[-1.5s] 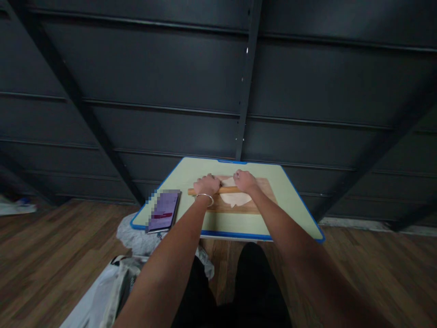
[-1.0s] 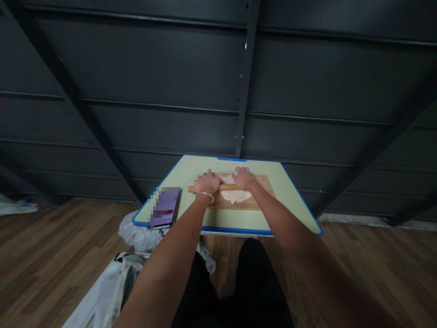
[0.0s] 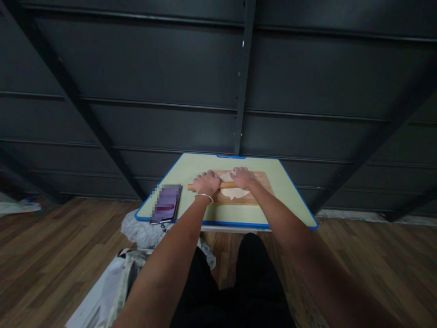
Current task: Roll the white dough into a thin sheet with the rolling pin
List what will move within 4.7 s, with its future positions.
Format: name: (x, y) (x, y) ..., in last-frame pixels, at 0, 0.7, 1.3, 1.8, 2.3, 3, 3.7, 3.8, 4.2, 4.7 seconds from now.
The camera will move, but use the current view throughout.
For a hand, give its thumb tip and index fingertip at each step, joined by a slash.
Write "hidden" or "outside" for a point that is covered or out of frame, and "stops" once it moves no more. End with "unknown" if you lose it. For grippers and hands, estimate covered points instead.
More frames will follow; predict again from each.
left hand: (214, 176)/(211, 177) (214, 177)/(211, 179) (213, 178)/(211, 180) (214, 179)/(211, 183) (215, 180)/(210, 183) (216, 183)/(212, 182) (216, 189)/(213, 180) (216, 189)/(213, 180) (217, 186)/(215, 178) (220, 180)/(218, 176)
right hand: (230, 174)/(232, 176) (229, 175)/(230, 176) (230, 176)/(231, 176) (230, 177)/(231, 177) (231, 178)/(231, 179) (233, 182)/(235, 182) (234, 191)/(235, 190) (234, 192)/(234, 191) (231, 193)/(234, 183) (232, 180)/(241, 176)

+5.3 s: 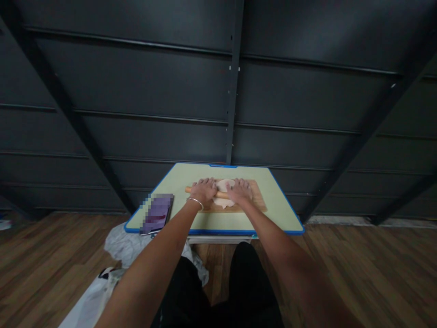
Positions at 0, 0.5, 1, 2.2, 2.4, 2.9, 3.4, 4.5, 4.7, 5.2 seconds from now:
wooden rolling pin: (217, 194) (217, 192) (219, 191) (219, 188) (219, 187) (219, 187) stops
left hand: (214, 185)/(214, 182) (216, 182)/(215, 181) (217, 180)/(215, 183) (218, 171)/(212, 178) (217, 170)/(212, 177) (218, 168)/(214, 174) (219, 166)/(214, 172) (222, 164)/(218, 170) (222, 166)/(217, 174) (218, 176)/(216, 178)
right hand: (228, 183)/(237, 181) (232, 178)/(238, 181) (233, 175)/(239, 179) (230, 172)/(233, 173) (230, 171)/(232, 172) (230, 168)/(233, 170) (230, 166)/(232, 170) (229, 170)/(234, 170) (231, 169)/(236, 171) (225, 173)/(228, 173)

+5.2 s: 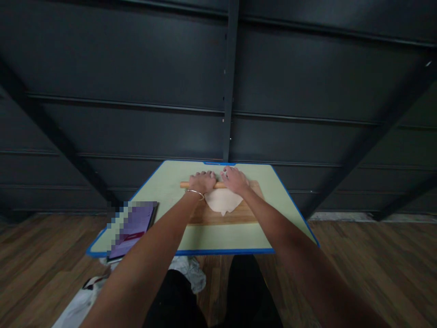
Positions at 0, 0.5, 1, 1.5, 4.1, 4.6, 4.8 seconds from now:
left hand: (213, 176)/(212, 178) (214, 169)/(211, 169) (214, 168)/(210, 169) (213, 167)/(209, 168) (212, 176)/(210, 178) stops
right hand: (222, 173)/(225, 173) (222, 164)/(224, 170) (222, 163)/(225, 171) (223, 160)/(226, 166) unknown

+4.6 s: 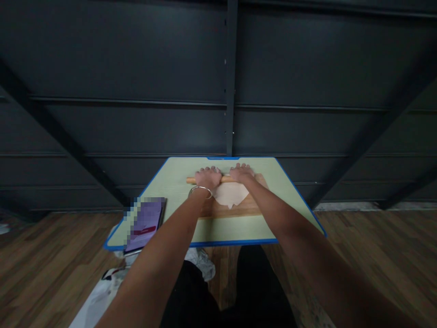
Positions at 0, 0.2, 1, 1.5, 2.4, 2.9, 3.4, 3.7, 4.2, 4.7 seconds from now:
wooden rolling pin: (221, 179) (221, 180) (221, 181) (221, 182) (220, 184) (220, 184) (221, 185) (220, 185) stops
left hand: (217, 170)/(213, 173) (216, 170)/(213, 174) (217, 173)/(214, 178) (218, 176)/(214, 180) (218, 176)/(213, 180) (218, 178)/(214, 180) (219, 179)/(215, 182) (218, 180)/(214, 182) (218, 183)/(214, 183) (219, 187)/(215, 186)

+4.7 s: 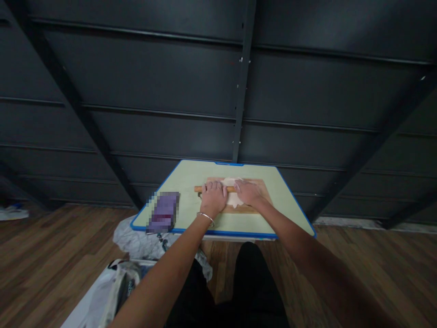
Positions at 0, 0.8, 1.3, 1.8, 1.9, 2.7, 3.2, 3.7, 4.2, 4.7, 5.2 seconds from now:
left hand: (225, 187)/(221, 186) (226, 194)/(222, 188) (234, 200)/(222, 190) (233, 199)/(223, 191) (230, 193)/(227, 190) (226, 171)/(224, 173) (228, 169)/(225, 173) (228, 164)/(224, 169) (227, 163)/(223, 169) (231, 172)/(229, 177) (233, 176)/(229, 178)
right hand: (236, 185)/(235, 182) (237, 191)/(234, 185) (236, 196)/(233, 186) (235, 201)/(234, 187) (234, 201)/(234, 188) (233, 179)/(237, 173) (230, 177)/(230, 174) (232, 168)/(234, 168) (233, 165)/(235, 165) (232, 166)/(230, 168) (232, 166)/(232, 167)

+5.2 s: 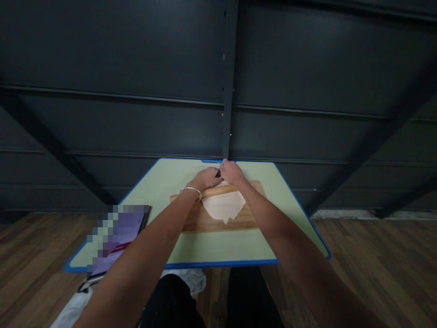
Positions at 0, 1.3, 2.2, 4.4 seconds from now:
wooden rolling pin: (211, 191) (213, 195) (213, 198) (214, 202)
left hand: (223, 178)/(220, 179) (213, 170)/(212, 175) (214, 172)/(210, 176) unknown
right hand: (222, 166)/(223, 166) (228, 176)/(231, 171) (227, 175)/(234, 177) (233, 192)/(234, 186)

